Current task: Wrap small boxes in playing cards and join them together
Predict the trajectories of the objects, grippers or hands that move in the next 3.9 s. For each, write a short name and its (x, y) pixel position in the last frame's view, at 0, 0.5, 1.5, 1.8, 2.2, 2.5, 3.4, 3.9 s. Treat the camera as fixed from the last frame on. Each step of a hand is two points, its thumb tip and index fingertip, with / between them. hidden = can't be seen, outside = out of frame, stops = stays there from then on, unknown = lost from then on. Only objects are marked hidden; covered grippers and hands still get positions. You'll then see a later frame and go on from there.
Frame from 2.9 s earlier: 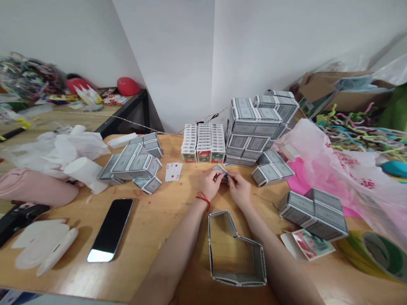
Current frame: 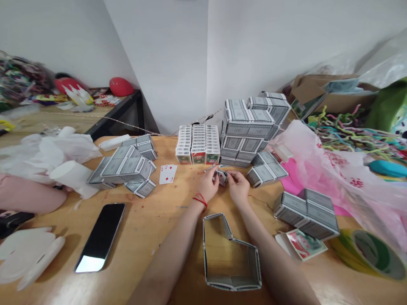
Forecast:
left hand: (217, 177)/(220, 167) (219, 179)/(223, 170) (212, 179)/(221, 170) (214, 175)/(218, 165) (215, 176)/(216, 170) (214, 175)/(218, 172) stops

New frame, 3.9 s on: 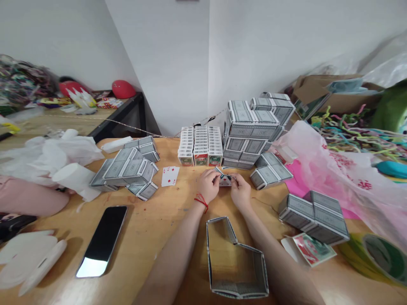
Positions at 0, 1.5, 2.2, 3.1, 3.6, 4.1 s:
left hand: (219, 177)/(222, 177) (213, 173)/(216, 174) (220, 177)/(220, 168) (219, 178)/(226, 176) stops
right hand: (232, 179)/(227, 177) (225, 183)/(220, 179) (228, 178)/(228, 175) (230, 176)/(228, 177) stops

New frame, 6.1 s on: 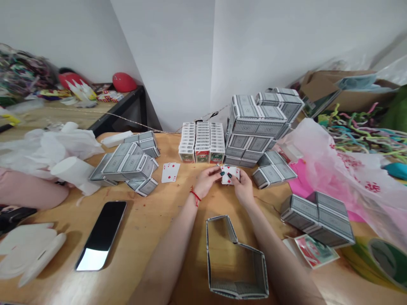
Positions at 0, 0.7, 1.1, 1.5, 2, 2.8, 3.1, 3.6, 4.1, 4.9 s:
left hand: (223, 175)/(224, 168) (222, 172)/(220, 175) (223, 172)/(221, 172) (223, 174)/(223, 167) (221, 174)/(221, 169) (224, 176)/(223, 168) (225, 178)/(226, 167) (223, 179)/(225, 164) (219, 172)/(222, 170) (225, 174)/(230, 174)

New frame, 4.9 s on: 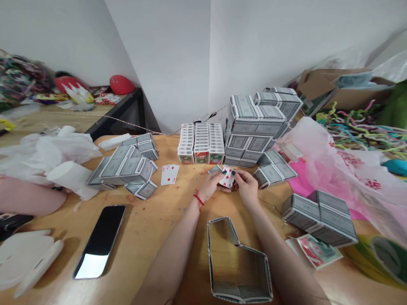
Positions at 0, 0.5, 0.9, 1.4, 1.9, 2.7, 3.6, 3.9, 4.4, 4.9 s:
left hand: (225, 174)/(230, 175) (220, 172)/(229, 174) (216, 168)/(228, 172) (212, 166)/(221, 166) (225, 178)/(221, 165) (225, 177)/(218, 163) (221, 181)/(224, 167) stops
right hand: (235, 174)/(233, 172) (234, 175)/(231, 170) (233, 176)/(232, 173) (238, 174)/(236, 171) (240, 172)/(231, 170) (228, 181)/(228, 166) (232, 175)/(233, 167) stops

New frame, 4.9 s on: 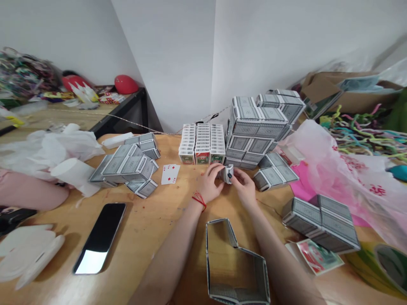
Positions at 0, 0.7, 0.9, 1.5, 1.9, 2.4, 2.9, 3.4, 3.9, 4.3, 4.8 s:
left hand: (222, 182)/(226, 168) (222, 181)/(226, 168) (223, 181)/(227, 168) (226, 184)/(229, 169) (226, 185)/(230, 170) (227, 186)/(230, 171) (222, 173)/(224, 169) (223, 177)/(221, 170) (223, 177)/(219, 166) (227, 185)/(225, 169) (229, 188)/(227, 170)
right hand: (231, 176)/(232, 169) (230, 176)/(230, 170) (231, 177)/(230, 171) (232, 177)/(233, 174) (232, 177)/(233, 174) (230, 178)/(231, 173) (229, 179)/(239, 170) (222, 186)/(234, 169) (230, 177)/(235, 168) (231, 177)/(235, 167) (233, 181)/(230, 167)

